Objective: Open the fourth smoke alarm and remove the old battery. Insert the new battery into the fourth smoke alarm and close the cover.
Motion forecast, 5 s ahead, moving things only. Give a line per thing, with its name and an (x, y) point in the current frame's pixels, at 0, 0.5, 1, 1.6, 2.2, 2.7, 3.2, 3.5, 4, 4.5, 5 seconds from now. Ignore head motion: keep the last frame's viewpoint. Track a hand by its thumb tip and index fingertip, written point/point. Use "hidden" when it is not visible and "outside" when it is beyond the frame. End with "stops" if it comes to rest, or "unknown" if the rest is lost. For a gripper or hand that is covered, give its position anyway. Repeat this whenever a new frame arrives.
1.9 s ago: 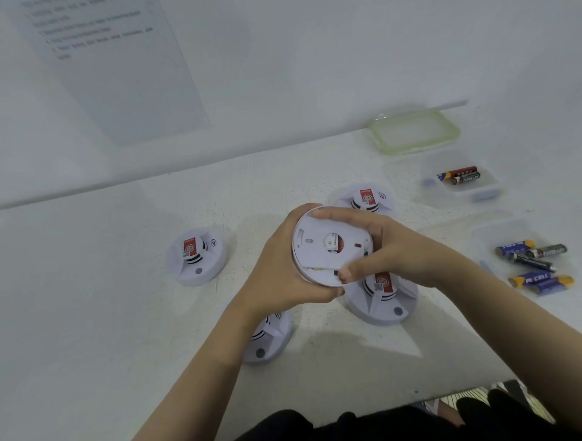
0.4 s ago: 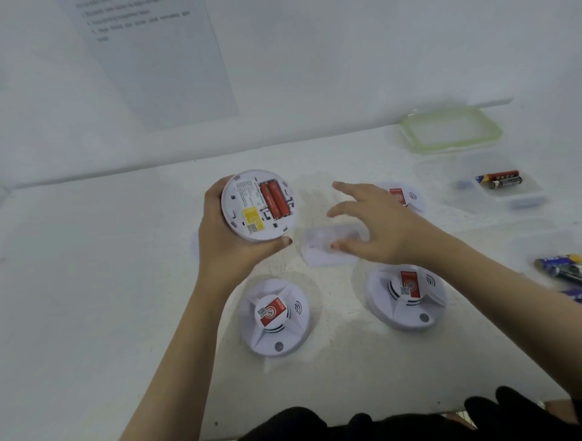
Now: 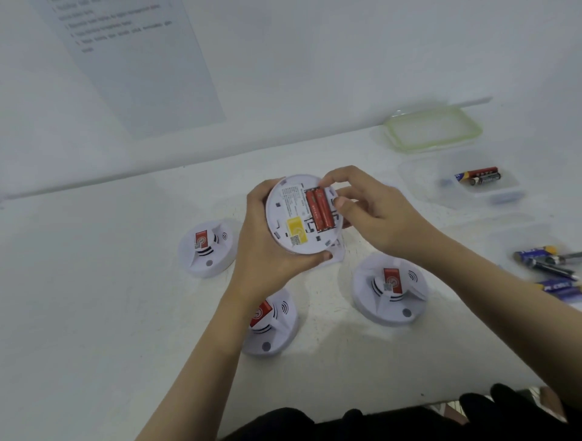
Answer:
white round smoke alarm: (304, 215) (375, 211) (454, 205) (493, 199) (527, 201) (529, 200) (501, 191) (484, 189) (491, 168) (473, 154) (471, 158)
red AA battery: (325, 208) (387, 208) (454, 204) (534, 270) (510, 269) stops
red AA battery: (315, 210) (377, 209) (443, 208) (470, 201) (505, 206) (507, 211) (525, 228) (523, 264) stops
black and silver AA battery: (486, 178) (486, 178) (486, 178) (486, 178) (486, 178) (486, 178) (486, 178) (486, 178) (480, 179) (475, 180) (495, 125)
left hand: (336, 254)/(285, 183) (407, 258)/(358, 174) (484, 257)/(442, 166) (521, 251)/(482, 160) (562, 252)/(512, 158) (552, 246)/(521, 165) (533, 228)/(483, 158) (519, 221)/(456, 165) (527, 197)/(465, 139) (507, 178)/(450, 130) (502, 181)/(448, 130)
right hand: (335, 196)/(318, 186) (391, 200)/(391, 188) (471, 187)/(481, 178) (554, 252)/(558, 245) (567, 217)/(528, 176) (567, 215)/(522, 190) outside/(562, 213) (580, 212)/(550, 195) (528, 152)/(510, 147) (489, 175)/(481, 175) (514, 115)/(515, 103)

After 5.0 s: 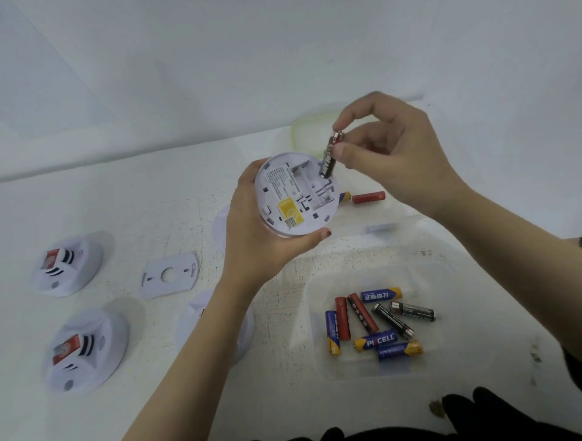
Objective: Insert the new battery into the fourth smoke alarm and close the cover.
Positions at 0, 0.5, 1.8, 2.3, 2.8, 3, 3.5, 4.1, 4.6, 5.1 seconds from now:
white round smoke alarm: (296, 195) (299, 203) (289, 193) (292, 208) (244, 229) (201, 241) (103, 280) (30, 285) outside (7, 297)
white mounting plate: (169, 275) (169, 275) (169, 275) (169, 275) (169, 275) (169, 275) (172, 275) (175, 275) (154, 251) (73, 275)
black and silver AA battery: (331, 155) (324, 189) (308, 184) (310, 188) (269, 216) (228, 224) (116, 266) (46, 275) (15, 284) hidden
red AA battery: (368, 197) hidden (362, 192) (319, 208) (254, 227) (207, 237) (99, 273) (28, 282) outside (4, 294)
left hand: (328, 225)/(274, 159) (330, 225)/(275, 168) (317, 223)/(266, 159) (324, 235)/(274, 171) (275, 269)/(209, 182) (239, 282)/(183, 189) (139, 321)/(83, 235) (58, 329)/(21, 251) (29, 332)/outside (36, 352)/outside
right hand: (333, 148)/(335, 133) (323, 180)/(307, 166) (357, 194)/(367, 194) (317, 209)/(314, 203) (261, 246)/(264, 154) (218, 256)/(219, 157) (126, 286)/(101, 215) (149, 276)/(155, 245) (109, 287)/(135, 245) (20, 324)/(22, 260)

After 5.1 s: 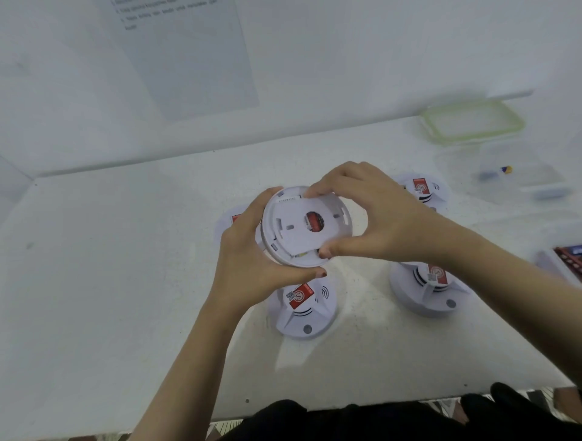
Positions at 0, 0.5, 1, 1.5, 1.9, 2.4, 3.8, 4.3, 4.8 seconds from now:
white round smoke alarm: (303, 227) (310, 230) (317, 235) (326, 231) (324, 231) (326, 231) (349, 222) (356, 233) (355, 234)
white mounting plate: (314, 222) (315, 227) (323, 231) (330, 227) (331, 226) (332, 226) hidden hidden hidden
left hand: (332, 278)/(292, 195) (332, 275)/(301, 193) (340, 281)/(310, 198) (348, 278)/(325, 191) (348, 276)/(327, 192) (355, 274)/(325, 196) (353, 260)/(319, 190) (359, 277)/(335, 203) (357, 278)/(334, 204)
right hand: (317, 252)/(304, 198) (322, 255)/(300, 205) (324, 261)/(312, 210) (329, 256)/(317, 203) (326, 254)/(319, 205) (324, 254)/(325, 203) (360, 253)/(356, 178) (364, 268)/(357, 194) (363, 269)/(356, 197)

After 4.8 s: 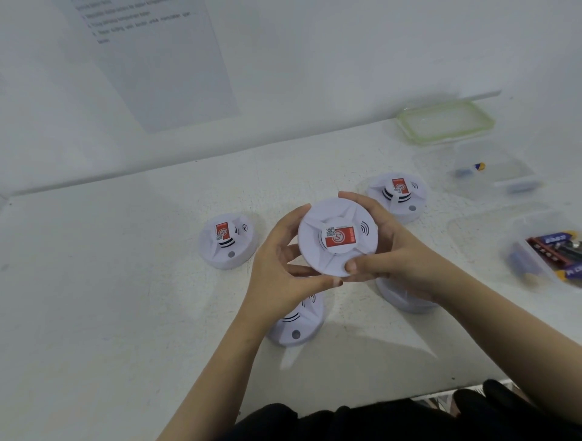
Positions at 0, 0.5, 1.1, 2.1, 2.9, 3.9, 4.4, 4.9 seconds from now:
white round smoke alarm: (337, 236) (337, 237) (333, 237) (333, 238) (332, 238) (331, 237) (320, 223) (319, 214)
left hand: (342, 279)/(315, 207) (342, 279)/(314, 207) (337, 278)/(310, 207) (338, 277)/(310, 208) (336, 276)/(310, 208) (335, 276)/(308, 209) (326, 263)/(298, 200) (324, 242)/(302, 198)
right hand: (347, 271)/(337, 200) (347, 271)/(335, 200) (354, 251)/(334, 198) (356, 257)/(340, 204) (357, 255)/(339, 204) (357, 257)/(337, 206) (338, 240)/(326, 193) (334, 223)/(327, 187)

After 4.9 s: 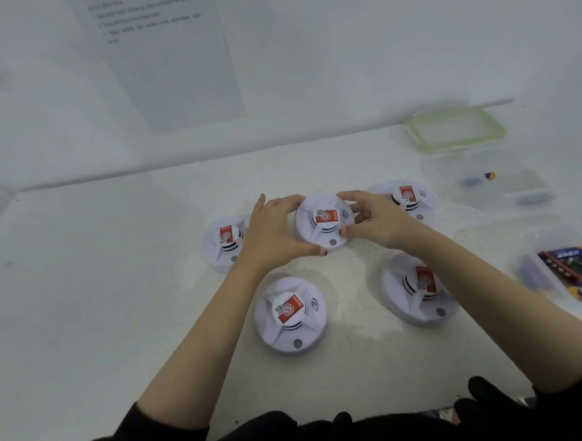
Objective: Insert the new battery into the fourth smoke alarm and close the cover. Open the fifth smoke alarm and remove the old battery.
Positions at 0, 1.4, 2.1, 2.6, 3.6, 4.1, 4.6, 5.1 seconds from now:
white round smoke alarm: (228, 243) (332, 220) (335, 255) (337, 263) (348, 262) (347, 265) (337, 261) (343, 269)
white mounting plate: hidden (339, 214) (337, 251) (338, 259) (350, 255) (349, 260) (340, 256) (346, 264)
left hand: (328, 250)/(308, 204) (338, 247)/(310, 189) (348, 301)/(328, 211) (347, 302)/(333, 223) (357, 299)/(349, 218) (357, 304)/(344, 226) (348, 299)/(336, 218) (352, 306)/(347, 225)
right hand: (339, 231)/(334, 193) (352, 235)/(342, 185) (335, 285)/(317, 224) (342, 294)/(313, 233) (357, 294)/(322, 229) (358, 296)/(318, 231) (350, 290)/(317, 220) (354, 294)/(321, 233)

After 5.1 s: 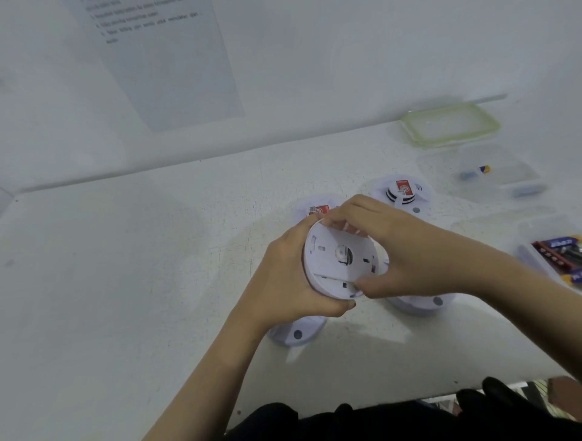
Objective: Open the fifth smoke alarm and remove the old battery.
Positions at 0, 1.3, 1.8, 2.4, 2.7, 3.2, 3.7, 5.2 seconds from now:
white round smoke alarm: (341, 258) (331, 253) (336, 261) (330, 255) (332, 262) (337, 267) (322, 249) (188, 243)
white mounting plate: (344, 255) (334, 249) (338, 257) (333, 250) (335, 258) (340, 263) (325, 245) (254, 261)
left hand: (350, 296)/(344, 216) (344, 294)/(330, 220) (346, 301)/(338, 224) (342, 295)/(329, 218) (346, 303)/(331, 222) (350, 307)/(335, 232) (338, 290)/(320, 210) (226, 261)/(173, 218)
right hand: (353, 284)/(319, 225) (325, 281)/(302, 221) (330, 281)/(306, 232) (341, 279)/(306, 215) (348, 288)/(309, 232) (356, 295)/(309, 237) (336, 272)/(310, 219) (255, 257)/(232, 228)

